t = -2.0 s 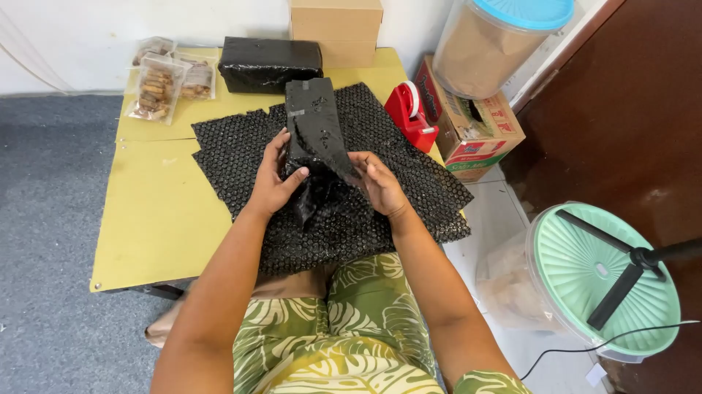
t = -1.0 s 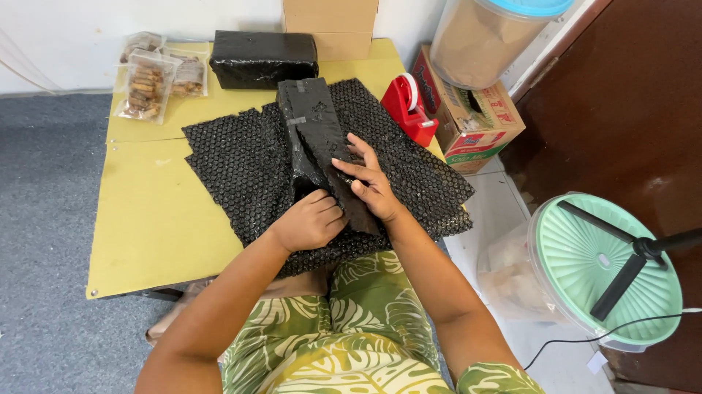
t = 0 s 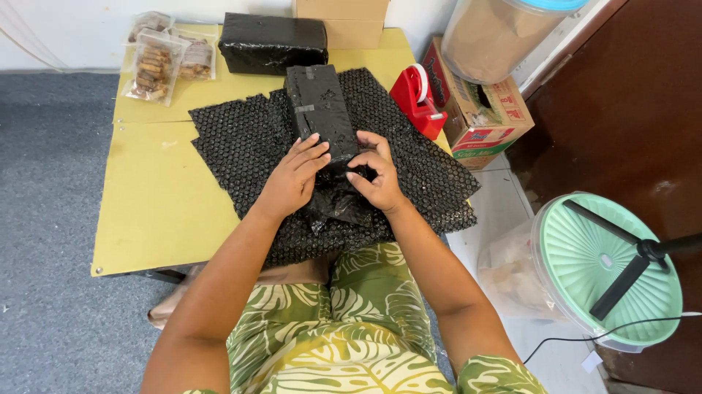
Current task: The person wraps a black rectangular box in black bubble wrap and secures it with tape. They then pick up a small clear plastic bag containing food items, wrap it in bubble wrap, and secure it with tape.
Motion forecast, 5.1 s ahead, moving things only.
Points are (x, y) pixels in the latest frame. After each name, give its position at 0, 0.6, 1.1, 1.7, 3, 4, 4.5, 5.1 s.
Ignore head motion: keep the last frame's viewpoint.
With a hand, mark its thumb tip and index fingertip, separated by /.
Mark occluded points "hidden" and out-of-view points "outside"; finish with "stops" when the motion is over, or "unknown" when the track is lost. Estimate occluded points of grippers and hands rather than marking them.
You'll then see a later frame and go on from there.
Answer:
left hand: (315, 167)/(332, 159) (309, 156)/(323, 152) (312, 169)/(309, 166) (327, 183)/(314, 187) (338, 202)/(336, 199) (341, 195)/(333, 157) (344, 203)/(336, 172) (349, 211)/(337, 173)
right hand: (348, 174)/(350, 165) (345, 165)/(337, 147) (331, 195)/(337, 170) (339, 186)/(342, 186) (346, 172)/(347, 177) (334, 195)/(329, 177) (364, 162)/(357, 156) (347, 182)/(355, 182)

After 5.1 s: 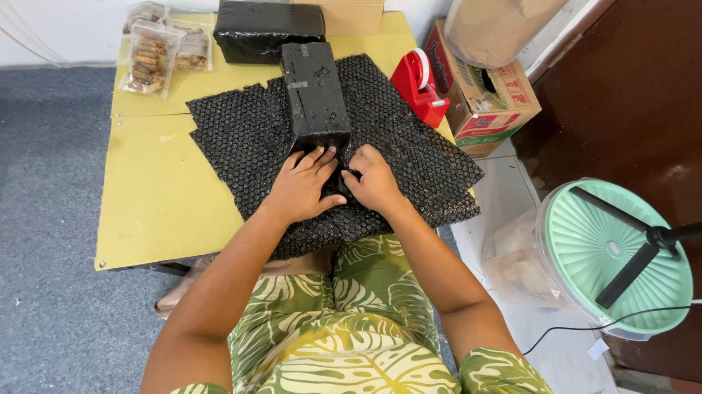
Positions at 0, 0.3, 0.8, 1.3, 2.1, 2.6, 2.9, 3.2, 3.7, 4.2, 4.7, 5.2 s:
left hand: (346, 201)/(334, 163) (345, 209)/(333, 165) (345, 209)/(330, 170) (349, 209)/(324, 183) (298, 165)/(281, 158) (314, 169)/(313, 166) (315, 168)/(313, 165) (318, 162)/(319, 160) (319, 170)/(321, 158) (322, 173)/(326, 158) (328, 179)/(327, 159) (335, 183)/(327, 158)
right hand: (345, 172)/(353, 172) (335, 174)/(343, 177) (339, 164)/(328, 161) (334, 163)/(323, 157) (333, 166)/(322, 162) (331, 169)/(326, 168) (332, 170)/(326, 169) (333, 171)/(328, 171) (334, 175)/(334, 177) (332, 184)/(332, 179) (337, 180)/(331, 167) (345, 172)/(327, 152)

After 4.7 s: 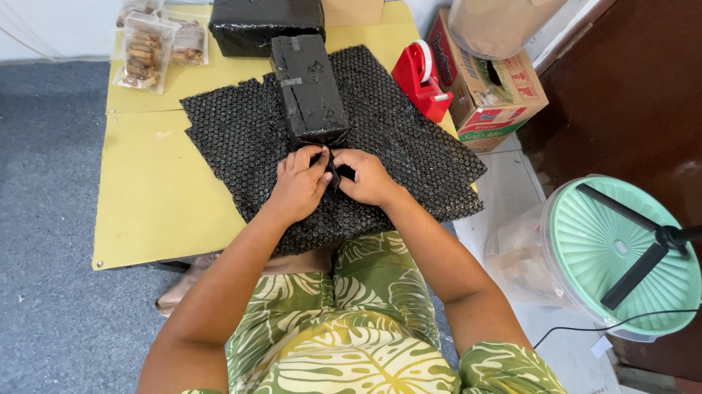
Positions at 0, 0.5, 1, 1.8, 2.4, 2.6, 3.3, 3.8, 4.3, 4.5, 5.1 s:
box wrapped in black plastic: (309, 90) (310, 89) (310, 88) (311, 88) (310, 87) (310, 87) (313, 84) (312, 80) (304, 64) (304, 59) (311, 67)
left hand: (328, 177)/(328, 156) (336, 180)/(328, 155) (341, 185)/(330, 153) (322, 190)/(317, 145) (310, 176)/(319, 138) (316, 170)/(319, 136) (317, 170)/(318, 142) (319, 149)/(317, 138) (307, 127)/(297, 118) (313, 118)/(299, 111) (309, 127)/(310, 110)
right hand: (337, 178)/(332, 165) (346, 170)/(328, 149) (354, 158)/(340, 147) (343, 160)/(328, 147) (346, 157)/(327, 149) (346, 157)/(331, 148) (337, 146)/(333, 147) (338, 145)/(337, 149) (336, 135)/(331, 104) (322, 128)/(329, 101) (316, 128)/(318, 131)

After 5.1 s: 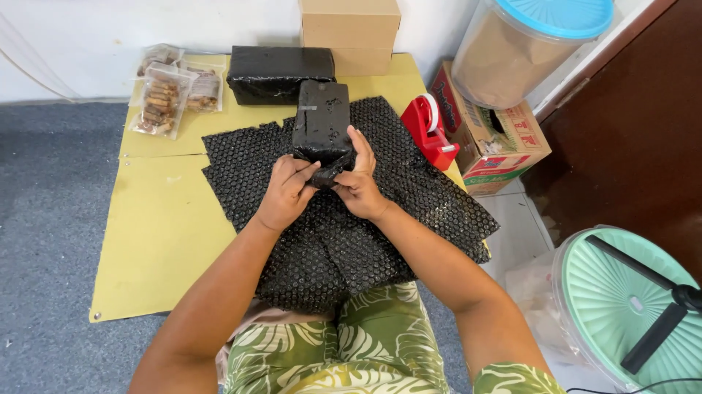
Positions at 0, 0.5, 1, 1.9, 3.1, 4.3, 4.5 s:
left hand: (318, 180)/(319, 164) (317, 182)/(329, 179) (315, 182)/(328, 179) (318, 184)/(332, 179) (327, 180)/(323, 171) (320, 172)/(317, 148) (324, 174)/(316, 150)
right hand: (324, 181)/(327, 183) (345, 175)/(337, 168) (340, 171)/(327, 167) (339, 169)/(329, 162) (336, 172)/(331, 169) (329, 177)/(338, 176) (329, 176)/(334, 172)

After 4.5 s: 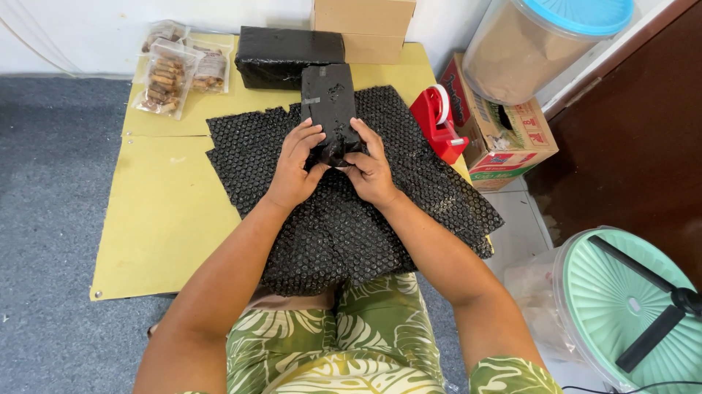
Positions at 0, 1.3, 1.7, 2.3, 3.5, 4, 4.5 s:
left hand: (331, 161)/(324, 135) (339, 162)/(328, 153) (336, 159)/(326, 158) (333, 159)/(323, 164) (336, 164)/(330, 154) (336, 162)/(325, 155) (338, 163)/(321, 145)
right hand: (336, 163)/(341, 159) (343, 156)/(353, 159) (339, 159)/(351, 156) (335, 163)/(330, 146) (339, 162)/(336, 151) (341, 159)/(344, 139) (344, 159)/(341, 147)

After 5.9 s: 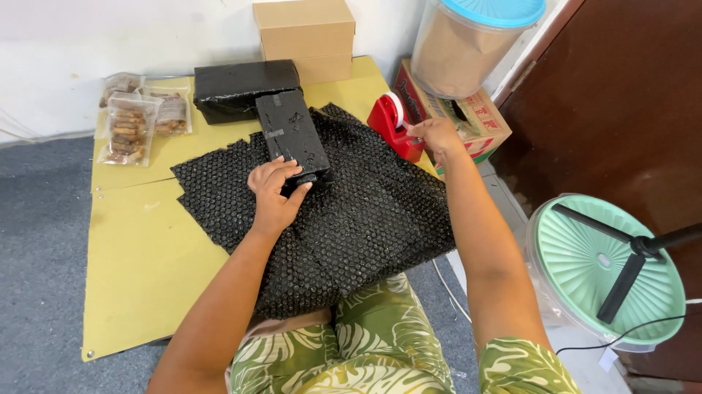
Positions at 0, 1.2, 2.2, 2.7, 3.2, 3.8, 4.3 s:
strip of clear tape: (408, 128) (421, 165) (302, 158) (301, 161) (300, 160) (302, 166) (300, 169)
left hand: (308, 183)/(300, 172) (308, 182)/(301, 171) (309, 186)/(299, 156) (307, 188)/(299, 153) (309, 189)/(300, 155) (309, 188)/(303, 166) (309, 189)/(304, 170)
right hand: (408, 129)/(410, 131) (419, 165)/(423, 165) (304, 163)/(303, 152) (302, 166)/(309, 144) (297, 166)/(305, 154) (310, 162)/(313, 160) (307, 166)/(306, 153)

